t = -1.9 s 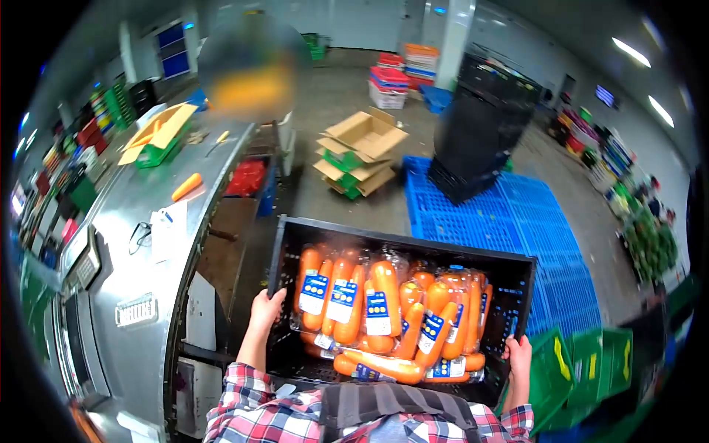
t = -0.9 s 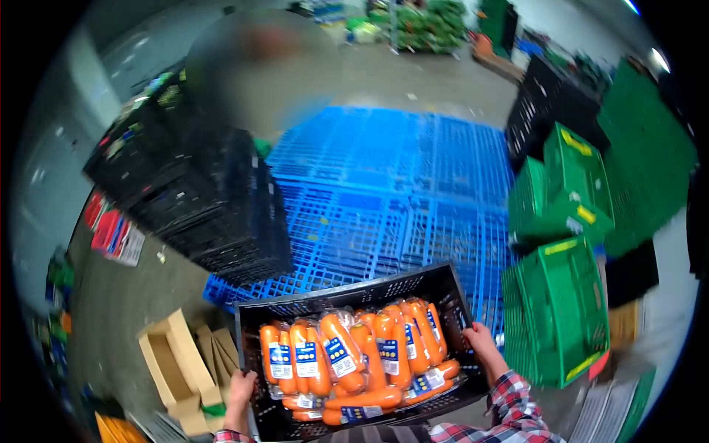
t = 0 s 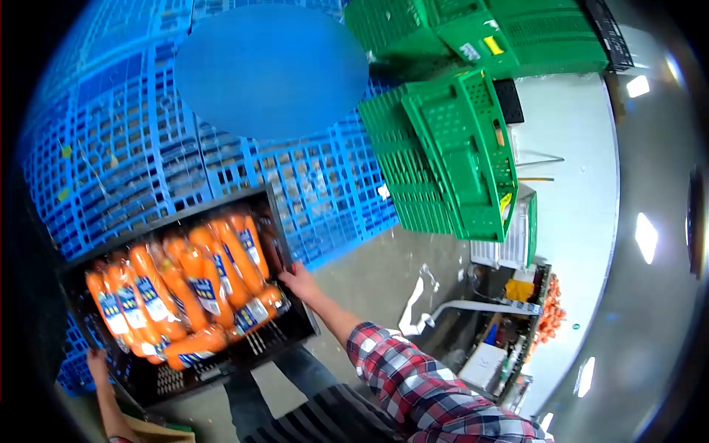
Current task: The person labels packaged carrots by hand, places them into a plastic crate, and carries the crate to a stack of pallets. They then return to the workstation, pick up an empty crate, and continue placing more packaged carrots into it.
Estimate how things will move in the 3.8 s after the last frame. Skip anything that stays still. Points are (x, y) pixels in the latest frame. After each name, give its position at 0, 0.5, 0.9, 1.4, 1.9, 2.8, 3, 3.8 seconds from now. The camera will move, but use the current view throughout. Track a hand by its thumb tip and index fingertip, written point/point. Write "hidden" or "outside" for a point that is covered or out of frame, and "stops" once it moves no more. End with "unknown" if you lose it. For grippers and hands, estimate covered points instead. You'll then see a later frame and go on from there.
black crate of labeled carrot packs: (186, 297) (200, 270) stops
left hand: (100, 348)/(98, 347) (189, 391)/(175, 380) (181, 327)/(172, 311) (466, 338)/(454, 338) (518, 253)/(511, 251) (524, 177)/(520, 178) (519, 151)/(511, 148) (495, 125)/(487, 113)
right hand: (283, 274)/(287, 272) (373, 373)/(372, 376) outside (448, 397)/(442, 396) (507, 330)/(502, 330) (525, 188)/(523, 188) (512, 189)/(510, 190) (459, 135)/(460, 133)

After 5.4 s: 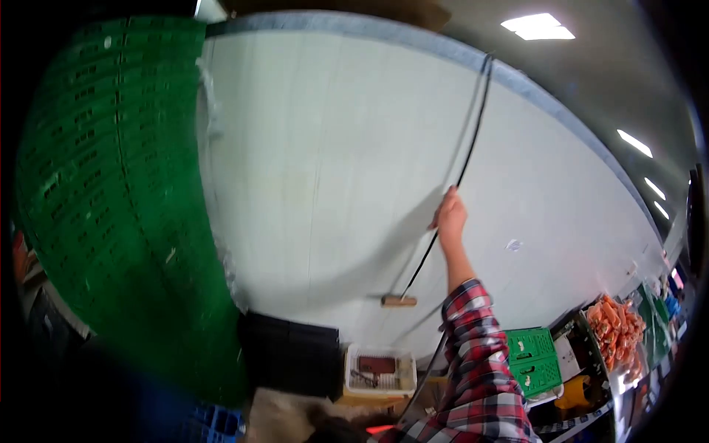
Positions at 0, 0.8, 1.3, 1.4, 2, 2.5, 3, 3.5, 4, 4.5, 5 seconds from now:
metal hook rod with wooden handle: (456, 186) (455, 229) (407, 298) (407, 298) (407, 298) (407, 298) (407, 298) (407, 298) (407, 298) (407, 298) hidden
black folding crate: (290, 357) (290, 357) (290, 357) (290, 357) (294, 392) outside outside outside outside outside outside
right hand: (448, 191)/(437, 200) (399, 271)/(402, 278) (290, 362)/(282, 343) (285, 366)/(278, 345) (280, 400)/(279, 390) outside outside (317, 423)/(303, 409) (321, 435)/(311, 421) outside/(314, 433) outside

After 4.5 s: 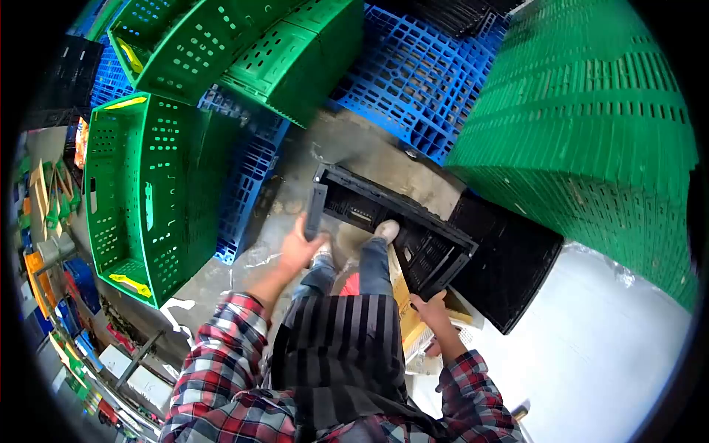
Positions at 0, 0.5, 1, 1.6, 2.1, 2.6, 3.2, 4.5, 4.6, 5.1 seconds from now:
black folding crate: (393, 230) (391, 223) (380, 222) (377, 236) (381, 238) (377, 243) (331, 257) outside outside outside
left hand: (326, 239)/(307, 213) (327, 241)/(306, 221) (317, 243)/(301, 233) (281, 242)/(313, 246) (280, 250)/(310, 261) (268, 287)/(287, 292) (259, 376)/(269, 371) outside outside outside
right hand: (413, 294)/(440, 289) (426, 286)/(423, 294) (422, 216)/(407, 204) (412, 303)/(406, 298) (413, 307)/(407, 297) (383, 306)/(377, 293) (379, 274)/(351, 244) outside outside outside

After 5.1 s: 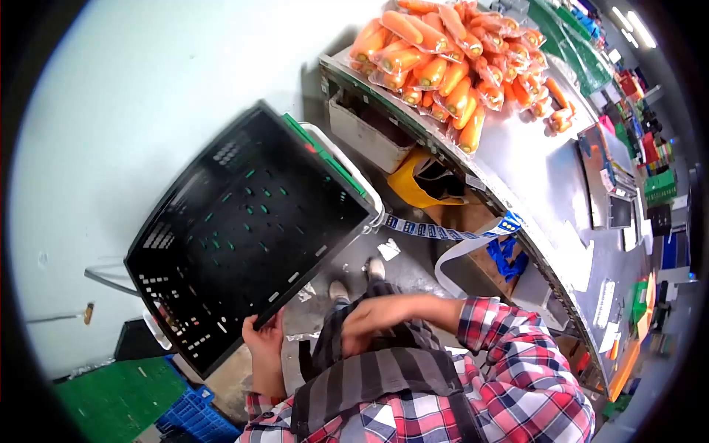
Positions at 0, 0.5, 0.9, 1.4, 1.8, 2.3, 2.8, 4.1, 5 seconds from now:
black folding crate: (249, 233) (252, 219) (265, 217) (258, 211) (271, 184) stops
stack of white baskets with green lid: (332, 166) (324, 172) (343, 173) (341, 134) hidden hidden hidden hidden hidden
clear pack of two carrots: hidden hidden hidden hidden hidden (477, 16) (470, 22) (338, 154) (326, 146)
left hand: (252, 315)/(261, 306) (218, 304)/(238, 296) (244, 310)/(262, 305) (253, 306)/(274, 304) (278, 262)/(287, 271) (470, 17)/(457, 14) (472, 4)/outside (343, 139)/(323, 153) (279, 159)/(291, 159)
right hand: (348, 340)/(353, 352) (329, 226)/(327, 225) (377, 245)/(380, 249) (367, 185)/(369, 166) (506, 80)/(498, 82) (541, 21)/(548, 30) (538, 36)/(538, 41) (497, 12)/(495, 18) (393, 38)/(384, 12)

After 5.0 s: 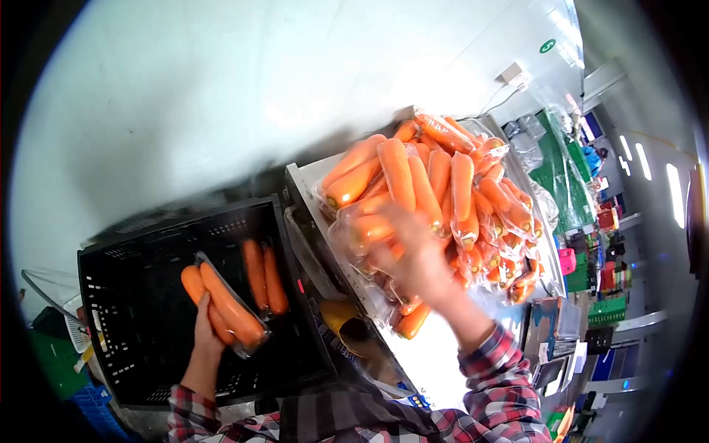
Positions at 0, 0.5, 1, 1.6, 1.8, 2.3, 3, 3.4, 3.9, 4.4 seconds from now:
clear pack of two carrots: (225, 305) (233, 290) (231, 284) (229, 278) stops
clear pack of two carrots: (408, 183) (412, 181) (242, 274) (200, 288) stops
clear pack of two carrots: (463, 199) (463, 199) (463, 195) (464, 189) (259, 285) (161, 306) (173, 299) stops
clear pack of two carrots: hidden hidden hidden hidden hidden hidden (504, 206) (382, 269) (137, 310) (151, 306)
clear pack of two carrots: hidden hidden hidden hidden hidden hidden hidden (525, 207) (551, 205) (185, 311)
left hand: (204, 293)/(220, 286) (228, 256)/(208, 241) (212, 261)/(234, 247) (195, 257)/(174, 252) (210, 276)/(241, 271) (159, 300)/(155, 292) (394, 285)/(397, 257) (376, 260)/(385, 257) (138, 301)/(130, 296) (141, 295)/(164, 301)
right hand: (368, 248)/(376, 201) (388, 192)/(421, 145) (444, 166)/(451, 149) (463, 176)/(474, 136) (300, 315)/(259, 313) (408, 219)/(411, 183) (533, 229)/(530, 206) (526, 215)/(537, 190) (548, 241)/(549, 232) (243, 342)/(205, 319)

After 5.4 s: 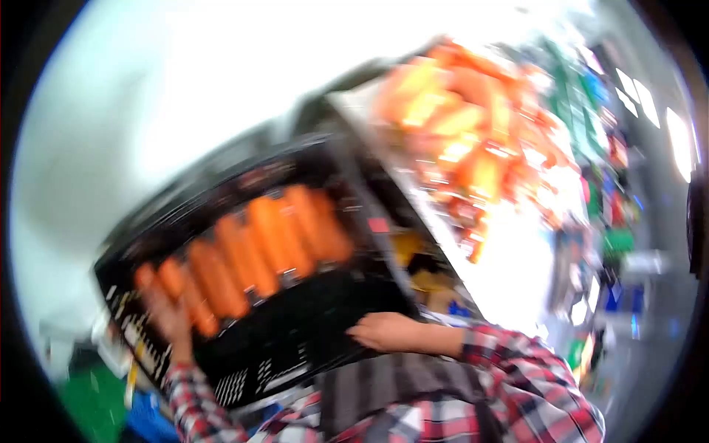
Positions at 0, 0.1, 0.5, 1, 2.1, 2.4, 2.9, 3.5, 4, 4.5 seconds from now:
clear pack of two carrots: (155, 295) (155, 296) (160, 298) (172, 304) hidden hidden hidden hidden hidden hidden
clear pack of two carrots: hidden hidden hidden hidden (556, 212) (555, 214) (542, 282) stops
clear pack of two carrots: hidden hidden hidden hidden (577, 172) (575, 168) (590, 167) (528, 272) (521, 288) (512, 288)
clear pack of two carrots: hidden hidden hidden hidden (545, 193) (545, 193) (545, 193) (528, 265) (476, 318) (476, 318)
white paper sheet: hidden hidden hidden hidden (542, 336) (542, 336) (542, 336) (542, 336) (542, 336) (611, 303)
left hand: (179, 293)/(152, 279) (176, 287)/(152, 273) (162, 289)/(141, 284) (174, 296)/(153, 293) (560, 175)/(558, 149) (563, 181)/(578, 166) (586, 171)/(594, 159) (518, 293)/(531, 294) (515, 289)/(521, 266) (513, 293)/(505, 285)
right hand: (360, 341)/(354, 333) (365, 337)/(361, 329) (371, 331)/(374, 328) (370, 329)/(372, 326) (544, 224)/(545, 232) (555, 220)/(561, 223) (555, 219)/(554, 219) (544, 265)/(554, 258) (535, 355)/(543, 357) (607, 328)/(606, 326)

